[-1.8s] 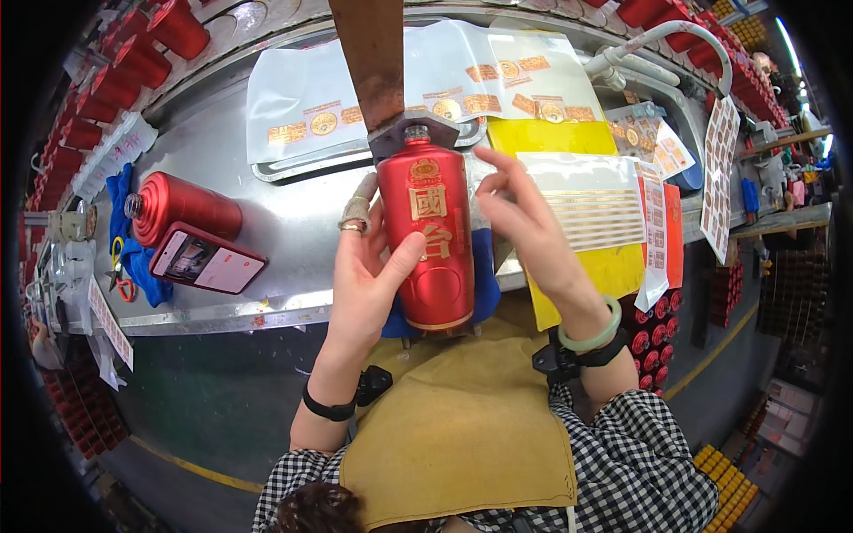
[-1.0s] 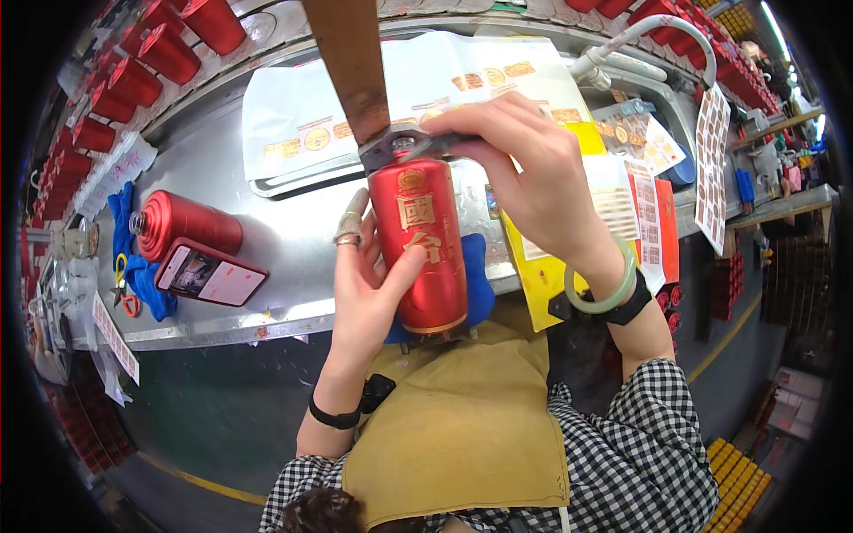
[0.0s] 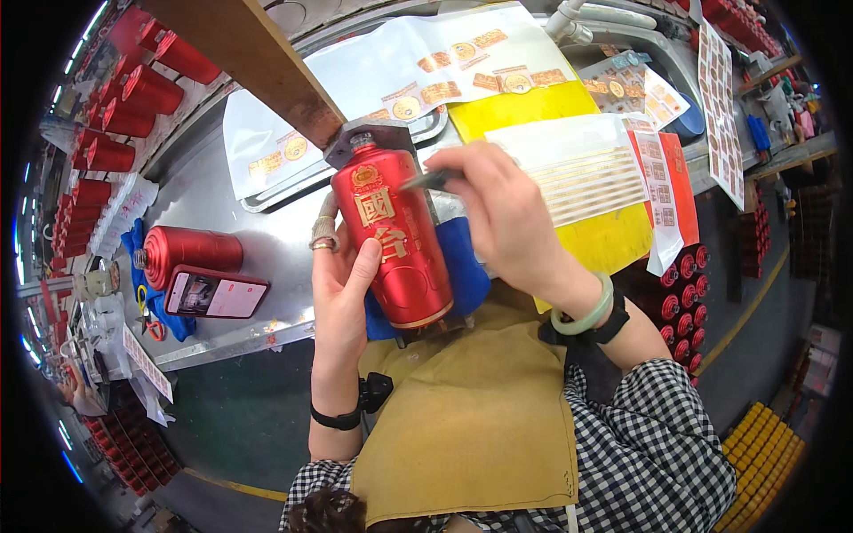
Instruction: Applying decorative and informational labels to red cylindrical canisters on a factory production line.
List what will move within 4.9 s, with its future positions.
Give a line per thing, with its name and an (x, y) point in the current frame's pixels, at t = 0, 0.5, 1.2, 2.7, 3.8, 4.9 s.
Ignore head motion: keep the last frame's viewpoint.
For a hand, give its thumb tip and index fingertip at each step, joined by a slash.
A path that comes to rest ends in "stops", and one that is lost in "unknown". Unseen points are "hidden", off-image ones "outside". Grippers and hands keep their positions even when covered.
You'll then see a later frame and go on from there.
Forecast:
small dark scraper: (429, 180) (465, 224) (454, 212) (469, 222) hidden (368, 182)
left hand: (373, 237)/(341, 190) (363, 238)/(347, 197) (364, 239)/(353, 202) (371, 240)/(347, 195) (320, 239)/(343, 200) (202, 333)/(234, 200)
right hand: (449, 199)/(427, 176) (422, 248)/(425, 225) (431, 220)/(436, 206) (426, 229)/(462, 207) (408, 167)/(366, 154) (404, 185)/(367, 165)

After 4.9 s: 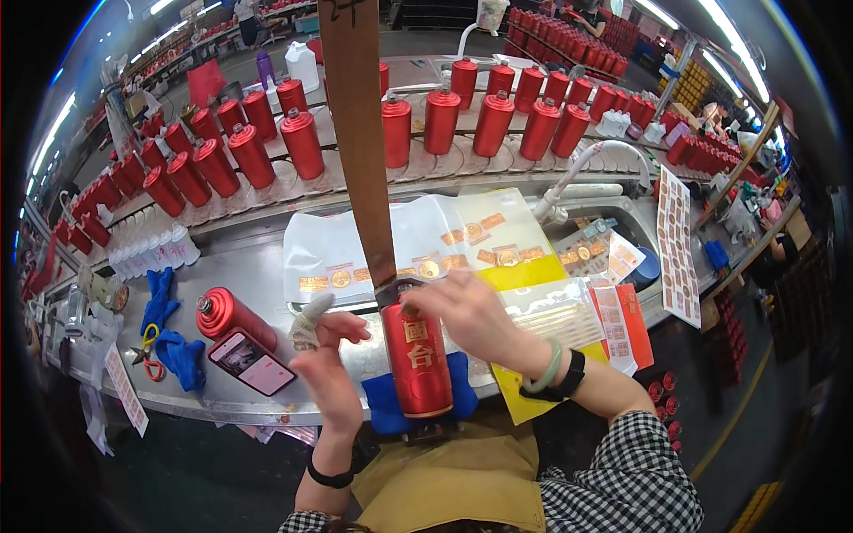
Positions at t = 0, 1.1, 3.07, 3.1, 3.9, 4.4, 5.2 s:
red bottle with gold characters: (418, 357) (418, 357) (418, 356) (416, 356) (417, 352) (413, 339) (415, 350)
small dark scraper: (411, 309) hidden (411, 310) (408, 318) (422, 284) (417, 301) (410, 327)
left hand: (292, 362)/(328, 293) (299, 352)/(357, 309) (354, 344)/(379, 320) (357, 345)/(378, 318) (412, 345)/(396, 304) (316, 356)/(373, 329) (361, 372)/(375, 314)
right hand: (432, 315)/(413, 298) (417, 333)/(399, 325) (423, 309)/(413, 297) (419, 318)/(410, 306) (434, 290)/(424, 272) (407, 403)/(405, 396) (435, 334)/(422, 329)

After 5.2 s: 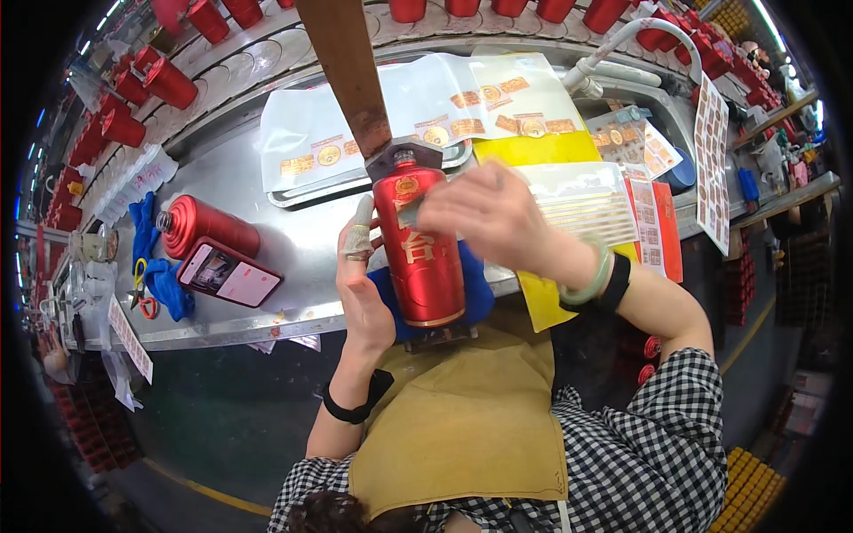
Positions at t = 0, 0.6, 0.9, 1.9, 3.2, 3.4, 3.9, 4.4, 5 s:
small dark scraper: (412, 213) (438, 297) (459, 145) hidden (613, 156) (604, 146) (597, 154) (579, 171) (481, 234)
gold medallion decal strip: hidden hidden hidden hidden (591, 141) (591, 143) (610, 140) (537, 189) (411, 267)
left hand: (345, 283)/(367, 198) (381, 301)/(361, 202) (459, 304)/(421, 213) (447, 317)/(370, 251) (445, 311)/(380, 232) (446, 314)/(391, 240) (453, 307)/(404, 239) (369, 271)/(340, 202) (381, 259)/(388, 215)
right hand: (444, 222)/(427, 217) (470, 301)/(451, 299) (463, 164)/(461, 143) (409, 234)/(401, 223) (597, 130)/(598, 139) (594, 129)/(596, 136) (604, 120)/(605, 122) (550, 183)/(536, 166) (459, 273)/(425, 234)

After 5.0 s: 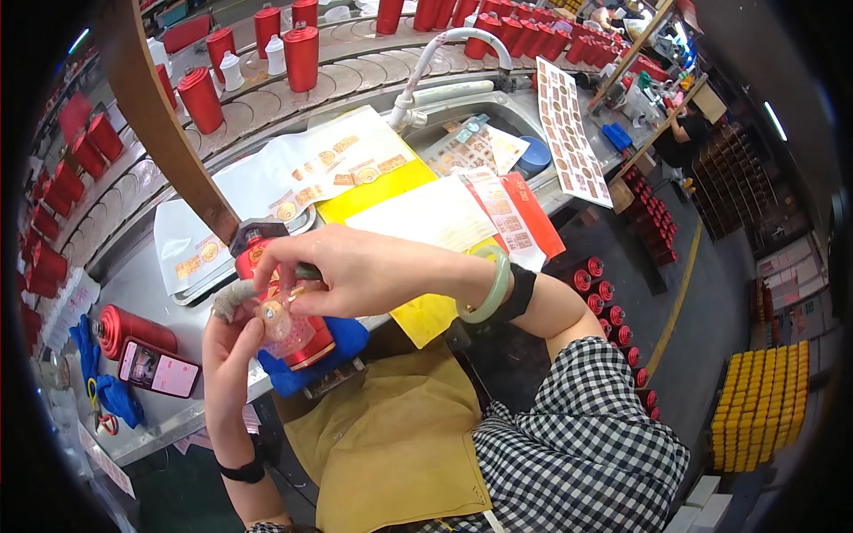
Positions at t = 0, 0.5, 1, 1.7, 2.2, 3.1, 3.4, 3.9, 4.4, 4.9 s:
small dark scraper: (307, 272) (382, 349) (373, 313) (360, 299) stops
gold medallion decal strip: (275, 317) (338, 384) (312, 351) (307, 331) stops
left hand: (253, 318)/(251, 282) (316, 399)/(297, 365) (272, 366)/(258, 336) (276, 342)/(262, 321) stops
right hand: (298, 307)/(267, 284) (362, 375)/(362, 366) (339, 332)/(346, 332) (325, 311)/(333, 316) stops

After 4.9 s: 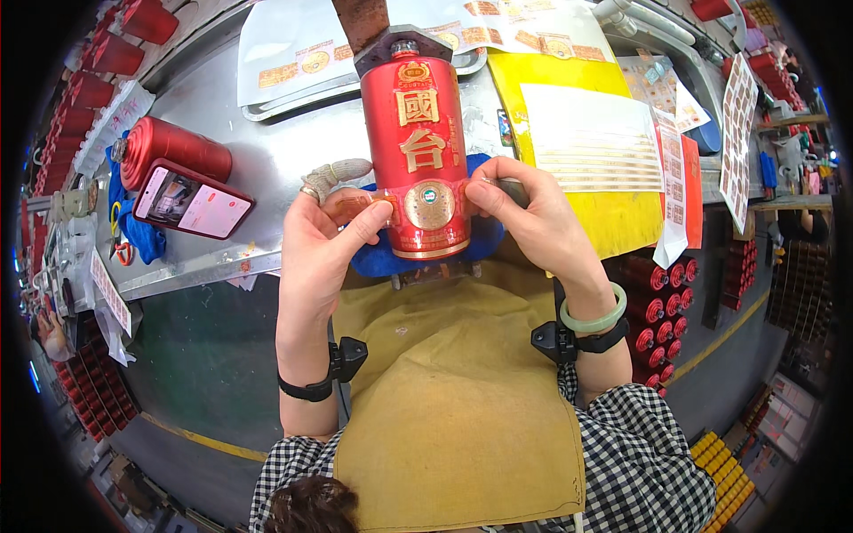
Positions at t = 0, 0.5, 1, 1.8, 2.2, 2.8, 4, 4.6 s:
small dark scraper: (513, 191) (512, 189) (512, 189) (519, 184) (514, 184) (515, 184) (498, 185) (504, 161)
left hand: (385, 207)/(365, 171) (380, 204)/(363, 164) (377, 203)/(364, 166) (370, 204)/(360, 168) (372, 206)/(361, 170) (371, 207)/(359, 172) (421, 202)/(367, 139) (437, 216)/(368, 140)
right hand: (468, 186)/(465, 195) (468, 186)/(468, 194) (468, 186)/(469, 196) (474, 183)/(471, 187) (470, 181)/(469, 192) (470, 184)/(469, 192) (440, 195)/(461, 188) (492, 159)/(502, 143)

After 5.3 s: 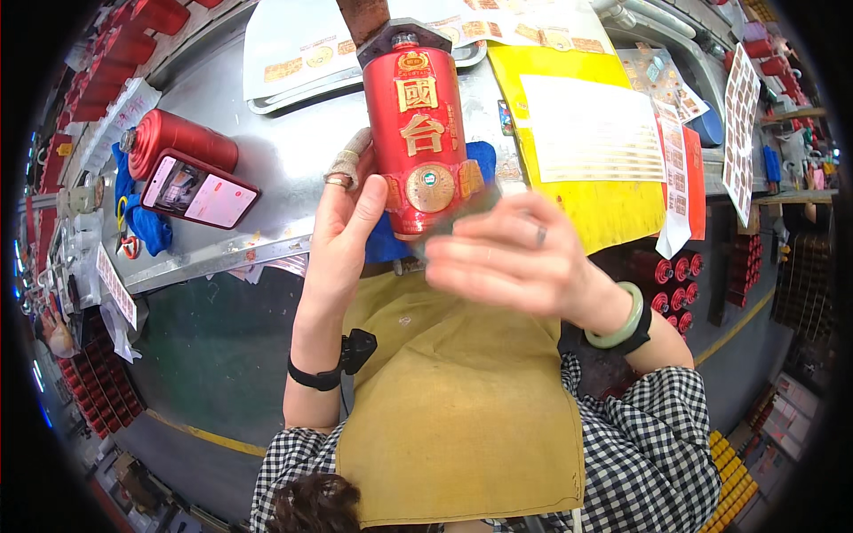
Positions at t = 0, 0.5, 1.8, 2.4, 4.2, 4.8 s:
small dark scraper: (456, 221) (518, 216) (513, 189) (513, 188) (508, 186) (509, 180)
gold medallion decal strip: (431, 187) (433, 190) (466, 182) (472, 182) (423, 196) (429, 192)
left hand: (377, 172)/(371, 131) (408, 249)/(368, 161) (392, 186)/(377, 146) (390, 186)/(368, 147) (434, 240)/(373, 148) (398, 193)/(374, 125)
right hand: (465, 270)/(451, 266) (483, 258)/(496, 192) (459, 187)/(490, 130) (457, 203)/(496, 127) (455, 188)/(463, 151) (457, 184)/(466, 143)

